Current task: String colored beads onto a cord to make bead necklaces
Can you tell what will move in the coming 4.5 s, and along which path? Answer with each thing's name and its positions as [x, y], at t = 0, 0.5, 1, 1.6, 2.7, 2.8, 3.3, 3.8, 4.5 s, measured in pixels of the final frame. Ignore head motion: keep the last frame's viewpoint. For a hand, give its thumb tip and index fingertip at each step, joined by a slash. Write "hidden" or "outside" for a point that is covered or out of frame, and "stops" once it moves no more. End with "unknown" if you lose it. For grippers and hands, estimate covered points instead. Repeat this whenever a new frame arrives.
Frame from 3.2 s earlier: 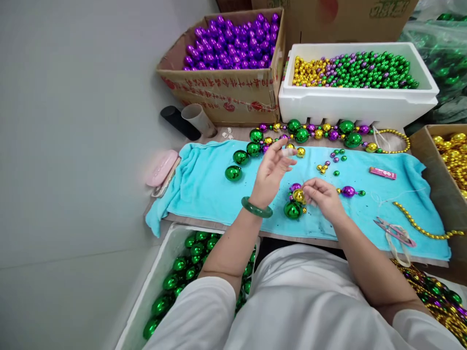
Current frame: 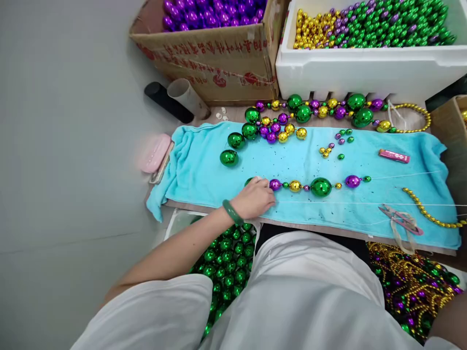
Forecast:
partly strung necklace of green, purple and gold beads: [306, 188] [307, 170] stops
long beading needle: hidden hidden hidden [391, 136] [348, 166] [348, 165] [347, 162] [347, 164] [352, 159]
small green bead: [341, 157] [341, 157] [341, 157] hidden [325, 126] [324, 126] [323, 127] [322, 128] [365, 174]
left hand: [276, 202]/[270, 205] [281, 183]/[286, 168] [292, 154]/[290, 148] [341, 156]/[340, 157] [317, 129]/[327, 119] [316, 130]/[326, 119] [316, 130]/[323, 119] [318, 131]/[323, 117] [279, 133]/[279, 132]

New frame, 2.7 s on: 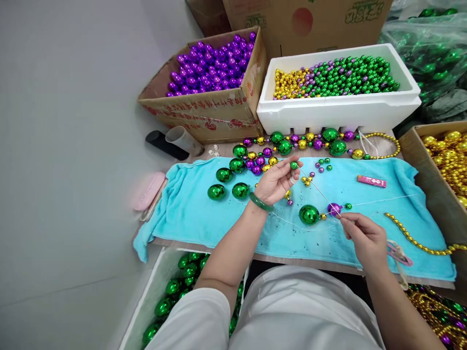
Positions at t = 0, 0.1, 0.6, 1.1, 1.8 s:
small green bead: [294, 166] [293, 167] [291, 168] [290, 170] [340, 206]
left hand: [290, 167]/[297, 158] [290, 168]/[296, 158] [289, 168]/[294, 159] [289, 170]/[293, 158] [263, 168]/[264, 166]

